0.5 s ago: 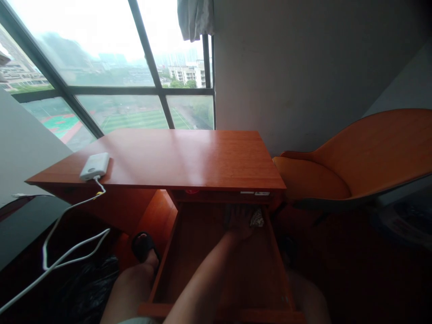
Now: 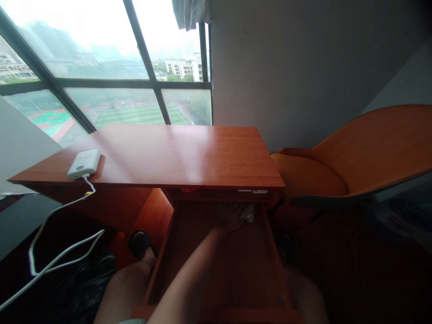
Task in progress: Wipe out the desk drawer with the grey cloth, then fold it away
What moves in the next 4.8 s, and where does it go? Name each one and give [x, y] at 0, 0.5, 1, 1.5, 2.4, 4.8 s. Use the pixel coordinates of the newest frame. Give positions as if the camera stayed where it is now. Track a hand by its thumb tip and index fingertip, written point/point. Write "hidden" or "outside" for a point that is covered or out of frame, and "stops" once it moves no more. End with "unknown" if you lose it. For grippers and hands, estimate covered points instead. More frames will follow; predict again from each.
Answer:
grey cloth: [238, 212] [200, 211] [214, 219] [248, 236] [196, 234] [221, 286]
left hand: [246, 222]/[247, 203] [207, 216]/[207, 201] [224, 238]/[222, 217] [260, 267]/[260, 238] [195, 262]/[206, 236] [226, 287]/[219, 290]

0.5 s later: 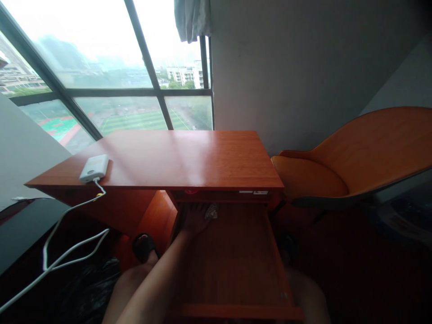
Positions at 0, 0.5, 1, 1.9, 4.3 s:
grey cloth: [203, 212] [216, 219] [250, 236] [200, 234] [225, 283]
left hand: [210, 217]/[209, 202] [226, 238]/[225, 217] [262, 266]/[262, 238] [199, 261]/[209, 236] [230, 283]/[222, 288]
right hand: [268, 284]/[267, 281] [298, 270]/[301, 274] unknown

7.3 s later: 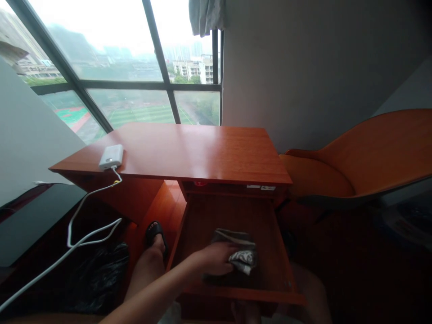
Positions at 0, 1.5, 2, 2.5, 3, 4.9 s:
grey cloth: [236, 252] [256, 221] [263, 258] [235, 203] [254, 203] [260, 235]
left hand: [232, 270]/[244, 254] [264, 248]/[267, 224] [254, 283]/[268, 269] [247, 204]/[242, 194] [266, 201]/[261, 195] [279, 256]/[286, 235]
right hand: [247, 281]/[243, 281] [292, 252]/[289, 254] [292, 255]/[288, 254] [299, 251]/[296, 254] unknown

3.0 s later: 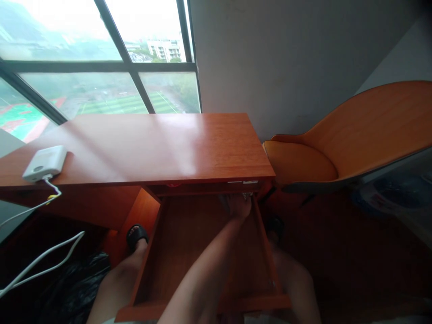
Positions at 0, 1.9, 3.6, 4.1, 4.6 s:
grey cloth: [236, 200] [242, 237] [245, 286] [174, 289] [175, 283]
left hand: [249, 197]/[245, 190] [262, 259]/[269, 234] outside/[255, 298] [162, 317]/[175, 302] [157, 295]/[165, 294]

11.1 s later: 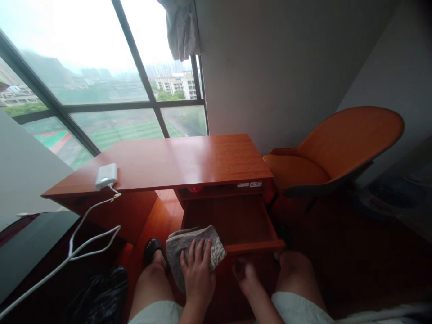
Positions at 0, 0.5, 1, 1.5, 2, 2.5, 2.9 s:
grey cloth: [194, 250] [221, 249] [221, 251] [229, 251] [299, 223] [277, 220] [263, 213]
wooden desk drawer: hidden [225, 229] [225, 229] [226, 230] [226, 235] [229, 242] [226, 243]
left hand: [207, 266]/[210, 242] [240, 265]/[237, 239] [202, 261]/[209, 248] [179, 258]/[178, 257] [178, 266]/[177, 266] [175, 282]/[175, 280] [173, 284]/[173, 283]

